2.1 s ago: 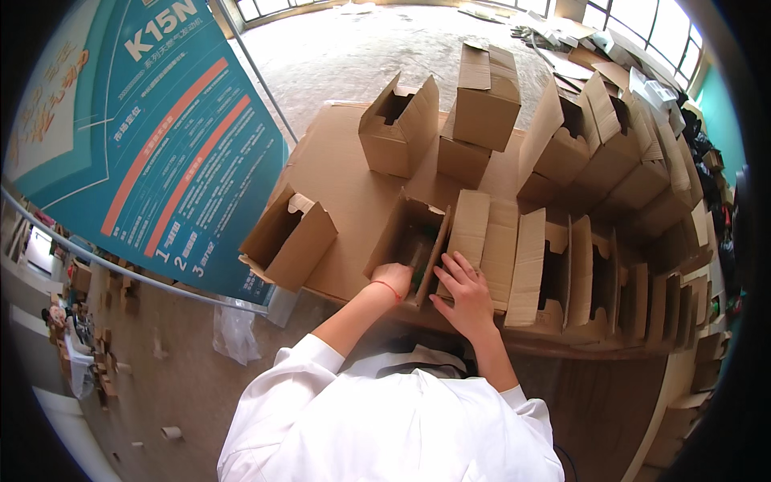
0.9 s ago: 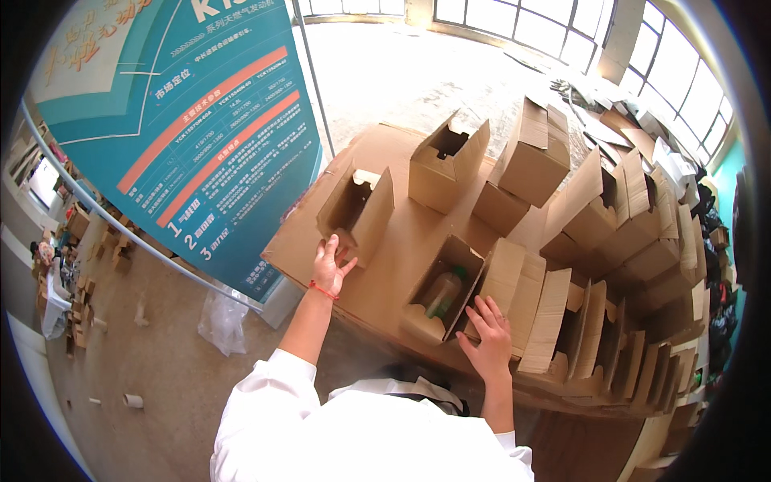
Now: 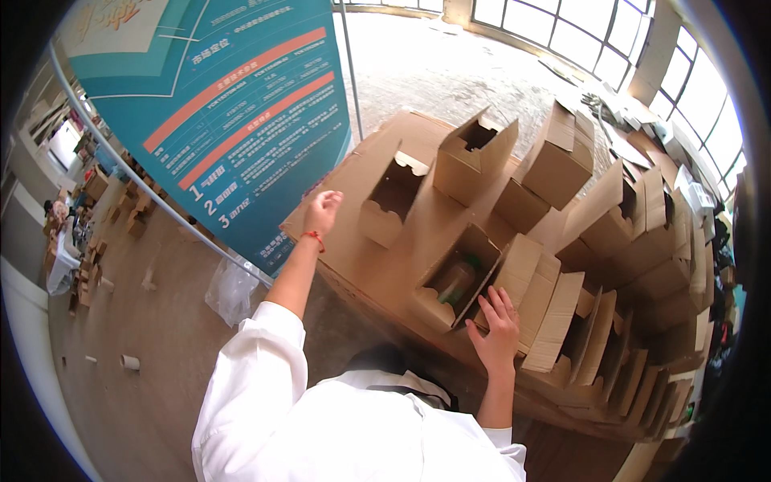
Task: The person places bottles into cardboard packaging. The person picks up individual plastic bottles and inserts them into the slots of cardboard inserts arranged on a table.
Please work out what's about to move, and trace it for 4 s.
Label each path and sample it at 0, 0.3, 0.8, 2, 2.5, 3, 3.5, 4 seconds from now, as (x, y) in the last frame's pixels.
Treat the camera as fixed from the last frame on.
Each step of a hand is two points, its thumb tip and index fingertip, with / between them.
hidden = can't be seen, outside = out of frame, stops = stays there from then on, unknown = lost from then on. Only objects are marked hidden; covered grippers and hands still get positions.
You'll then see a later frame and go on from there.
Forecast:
small cardboard box: (393, 199) (388, 198) (348, 205) (341, 207) stops
small cardboard box: (458, 277) (458, 277) (458, 277) (493, 304) (472, 278) (488, 290) (487, 288) (449, 250)
clear plastic bottle with green cap: (458, 280) (458, 280) hidden hidden hidden hidden hidden (469, 240)
left hand: (339, 197)/(333, 192) (373, 198)/(362, 184) (317, 203)/(323, 192) (324, 230)/(326, 211) (318, 224)/(322, 204) (322, 241)/(321, 204) stops
right hand: (470, 323)/(481, 299) (485, 306)/(501, 287) (359, 231)/(386, 203) (461, 317)/(474, 315) (469, 293)/(475, 291) (460, 315)/(471, 311) (452, 304)/(465, 305) (473, 258)/(497, 229)

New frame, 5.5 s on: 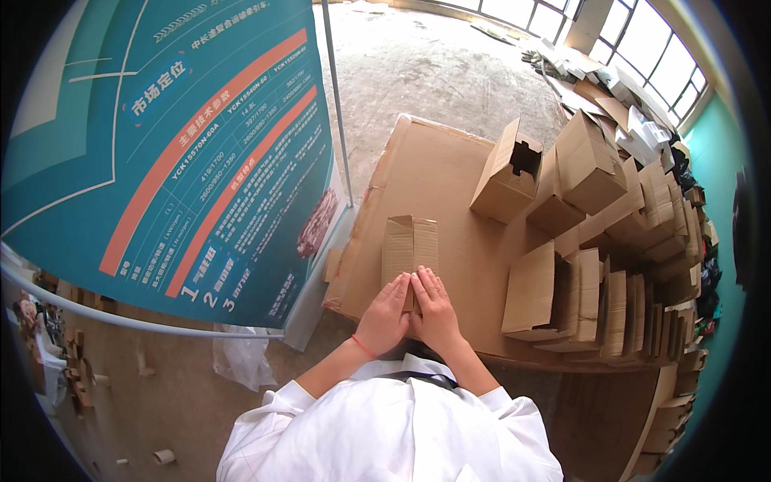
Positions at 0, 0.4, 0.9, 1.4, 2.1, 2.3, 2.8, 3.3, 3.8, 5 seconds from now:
small cardboard box: (411, 259) (408, 257) (411, 259) (403, 255) (394, 261) stops
small cardboard box: (535, 292) (535, 292) (535, 292) (502, 278) (500, 285) (498, 281) (492, 282) (493, 286) (443, 265) (449, 263)
medium cardboard box: (584, 298) (584, 298) (584, 298) (584, 298) (584, 298) (584, 298) (584, 298) (584, 298) (584, 298) (566, 298)
left hand: (407, 315)/(407, 275) (402, 318)/(404, 279) (426, 312)/(424, 267) (413, 300)/(411, 260) (466, 298)/(464, 270) (483, 293)/(464, 259) (467, 292)/(462, 258) (466, 297)/(462, 255) (430, 280)/(418, 240) (428, 281)/(415, 242)
right hand: (414, 308)/(414, 275) (407, 314)/(412, 279) (521, 296)/(544, 275) (475, 308)/(491, 274) (509, 326)/(509, 319) (505, 327)/(505, 323) (501, 336)/(503, 325) (494, 344)/(503, 326) (448, 323)/(454, 304) (587, 322)/(587, 329)

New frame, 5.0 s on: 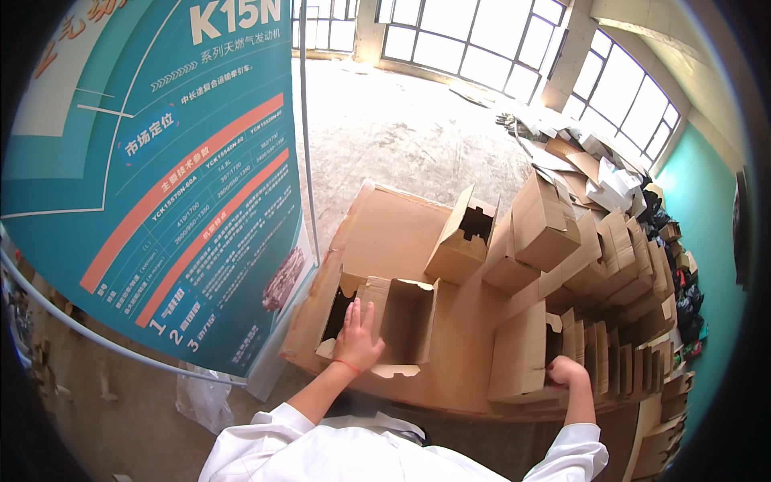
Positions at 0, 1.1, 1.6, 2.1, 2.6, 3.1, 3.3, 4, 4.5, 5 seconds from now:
small cardboard box: (401, 323) (401, 324) (399, 323) (402, 318) (402, 319) (401, 319) (402, 317) (382, 321) (387, 319) (392, 323)
clear plastic bottle with green cap: hidden hidden (491, 333) (401, 331) (404, 341) (401, 332) (407, 330) (407, 330) (407, 330) hidden
left hand: (380, 339)/(369, 302) (381, 338)/(370, 302) (379, 337)/(369, 301) (382, 336)/(373, 303) (381, 337)/(373, 302) (381, 336)/(373, 300) (380, 337)/(374, 303) (359, 337)/(362, 304) (366, 354)/(373, 313) (396, 372)/(400, 330)
right hand: (547, 375)/(549, 382) (557, 358)/(554, 358) (512, 357)/(536, 329) (395, 361)/(398, 337) (404, 353)/(403, 342) (394, 358)/(401, 353) (389, 352)/(390, 337) (399, 350)/(406, 330) (397, 312)/(407, 296) (406, 311)/(405, 296)

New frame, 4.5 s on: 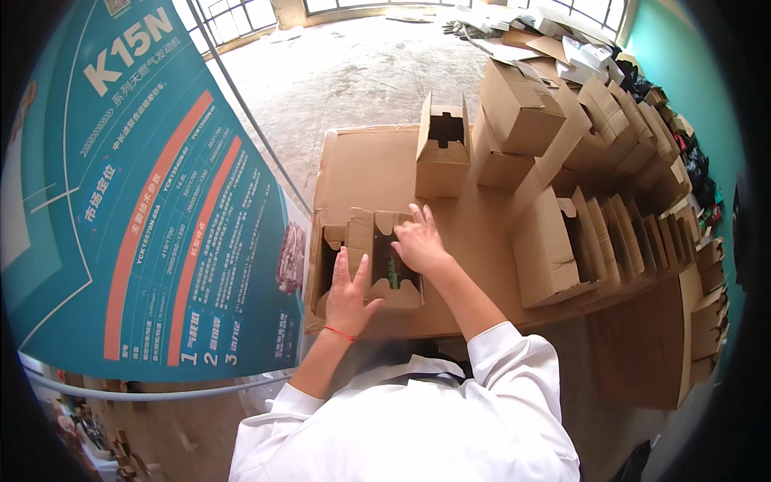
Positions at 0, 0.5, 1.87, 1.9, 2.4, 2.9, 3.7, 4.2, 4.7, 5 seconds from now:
medium cardboard box: (549, 249) (549, 249) (454, 269) stops
wide cardboard box: (588, 237) (588, 237) (588, 237) (588, 237) (585, 253) (577, 252) (578, 253) (577, 249) (594, 253) (594, 253)
clear plastic bottle with green cap: hidden hidden hidden hidden hidden hidden hidden hidden (627, 229) (492, 270)
left hand: (381, 302)/(371, 258) (418, 310)/(405, 265) (409, 287)/(406, 294) (410, 286)/(407, 293) (397, 286)/(403, 287) (402, 285)/(406, 288) (405, 285)/(399, 294) stops
right hand: (398, 248)/(402, 228) (406, 244)/(399, 228) (580, 254)/(578, 246) (600, 245)/(596, 239) (596, 252)/(589, 252) (586, 284)/(586, 282) (591, 295)/(592, 293) (594, 275)/(597, 271) (643, 244)/(653, 231) (518, 279)/(524, 257)

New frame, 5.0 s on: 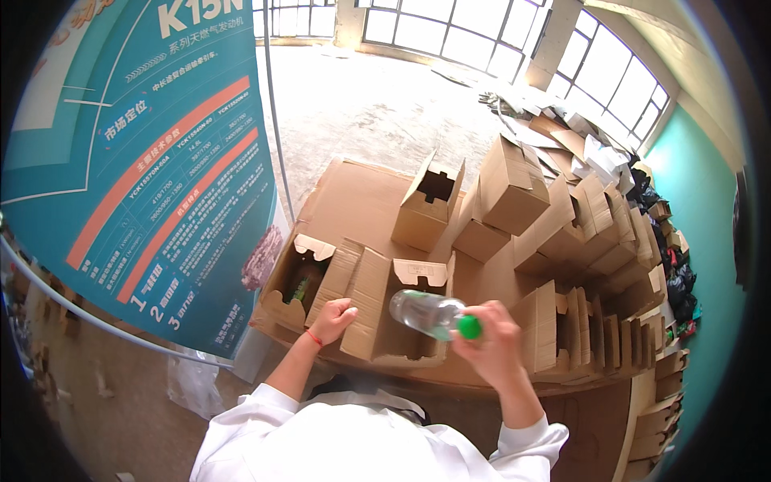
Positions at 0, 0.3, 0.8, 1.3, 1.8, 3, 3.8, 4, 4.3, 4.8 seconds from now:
medium cardboard box: (404, 307) (406, 309) (410, 306) (418, 298) (402, 302) (403, 309) stops
wide cardboard box: (542, 329) (542, 329) (542, 329) (542, 329) (542, 329) (484, 317) (470, 325) stops
clear plastic bottle with green cap: (432, 316) (415, 308) (412, 316) hidden hidden hidden hidden hidden hidden hidden
left hand: (356, 310)/(344, 316) (358, 311)/(348, 317) (359, 312)/(350, 318) (418, 351)/(417, 311) (411, 341)/(413, 307) (433, 347)/(440, 313) (398, 339)/(413, 323) (417, 349)/(414, 323) (438, 358)/(414, 316) (438, 385)/(438, 339)
right hand: (455, 331)/(466, 312) (417, 324)/(416, 311) (414, 361)/(415, 318) (420, 336)/(434, 308) (411, 337)/(422, 313) (446, 343)/(451, 338) (449, 337)/(450, 323) (450, 319)/(454, 288) (456, 285)/(457, 283) (462, 261)/(466, 254)

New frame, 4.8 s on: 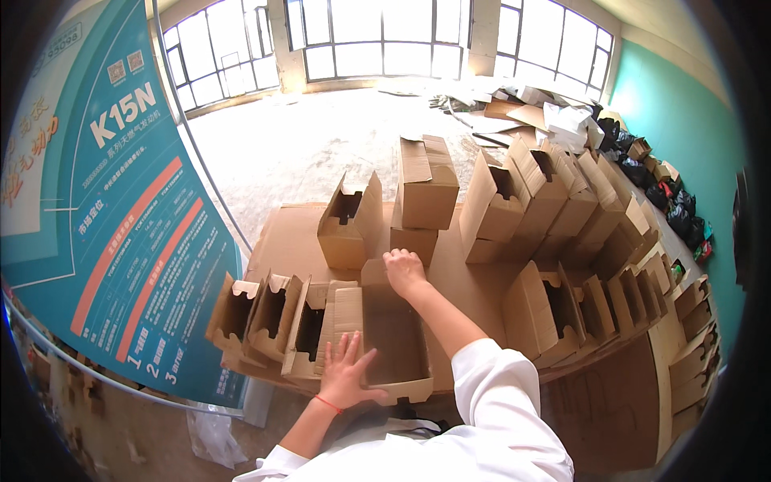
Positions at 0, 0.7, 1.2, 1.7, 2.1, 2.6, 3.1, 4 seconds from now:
open cardboard box: (541, 315) (539, 315) (537, 314) (540, 312) (544, 318) (518, 316) stops
clear plastic bottle with green cap: hidden hidden hidden hidden hidden (539, 280) (380, 325) (386, 333)
right hand: (386, 270)/(388, 262) (555, 314)/(549, 321) (548, 334)/(547, 341) (539, 334)/(537, 340) (548, 332)/(555, 334) (574, 321)/(592, 275) (386, 339)/(384, 329) (450, 337)/(453, 310)

